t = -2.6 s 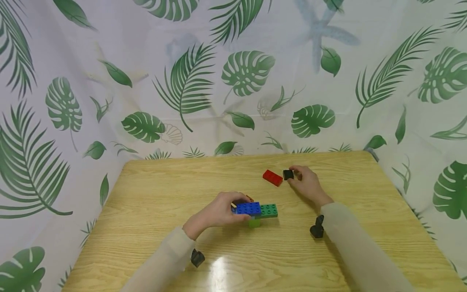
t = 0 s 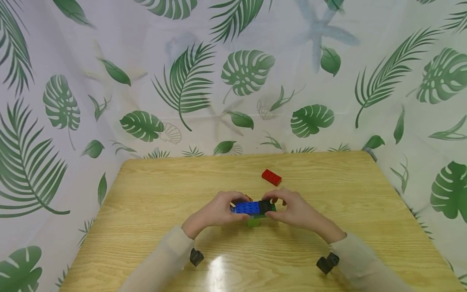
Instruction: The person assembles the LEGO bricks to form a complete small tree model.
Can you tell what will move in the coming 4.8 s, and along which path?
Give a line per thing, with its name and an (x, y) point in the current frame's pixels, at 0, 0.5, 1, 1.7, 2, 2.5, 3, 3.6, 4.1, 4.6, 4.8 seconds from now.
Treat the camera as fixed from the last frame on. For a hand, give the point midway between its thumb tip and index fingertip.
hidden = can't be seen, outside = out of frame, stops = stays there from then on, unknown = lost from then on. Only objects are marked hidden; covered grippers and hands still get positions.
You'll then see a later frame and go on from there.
right hand: (269, 202) (269, 203) (269, 204) (269, 204) (269, 203) (272, 193) (282, 177) stops

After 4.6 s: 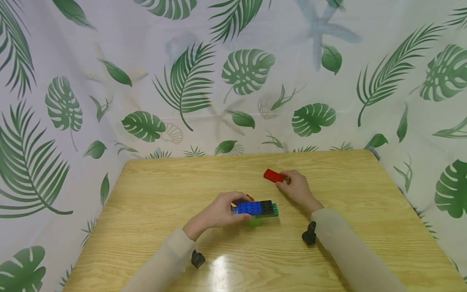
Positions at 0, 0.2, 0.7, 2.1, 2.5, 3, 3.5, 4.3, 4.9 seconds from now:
red rectangular LEGO brick: (274, 176) (274, 176) (271, 176) (258, 201) (256, 203) stops
left hand: (257, 204) (257, 204) (257, 204) (257, 204) (257, 204) (257, 199) (257, 199) (257, 199) (249, 189)
right hand: (282, 176) (282, 176) (281, 175) (269, 197) (267, 200) stops

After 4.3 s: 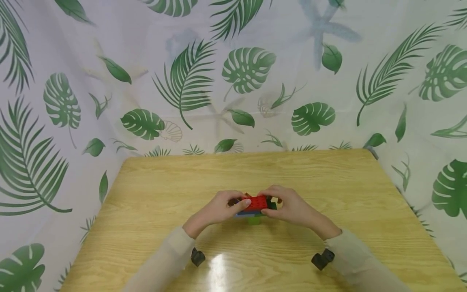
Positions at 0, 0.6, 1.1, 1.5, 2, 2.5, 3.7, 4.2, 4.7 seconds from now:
black square LEGO brick: (265, 211) (265, 211) (272, 209) stops
red rectangular LEGO brick: (255, 203) (256, 205) (258, 209) (261, 211) stops
orange-brown square LEGO brick: (247, 195) (247, 195) (247, 195) (247, 195) (247, 198) (247, 198) (255, 196) (260, 203) (261, 206)
left hand: (256, 198) (249, 188) (246, 191) (249, 192) (252, 194) (250, 194) (257, 192) (263, 200) (264, 203)

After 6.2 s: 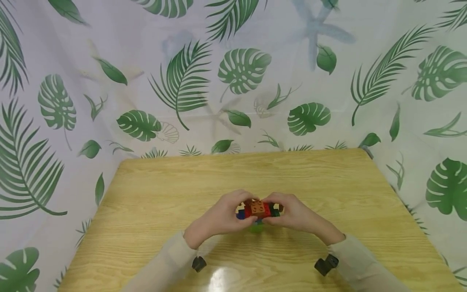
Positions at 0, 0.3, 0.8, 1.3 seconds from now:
LEGO tree model with green trunk: (257, 218) (254, 215) (246, 193) (246, 193)
black square LEGO brick: (271, 210) (269, 207) (255, 184) (255, 184)
red rectangular LEGO brick: (258, 213) (254, 208) (243, 179) (243, 180)
orange-brown square LEGO brick: (257, 208) (254, 202) (242, 172) (242, 174)
left hand: (263, 204) (253, 203) (242, 180) (243, 183)
right hand: (265, 208) (263, 202) (258, 180) (257, 180)

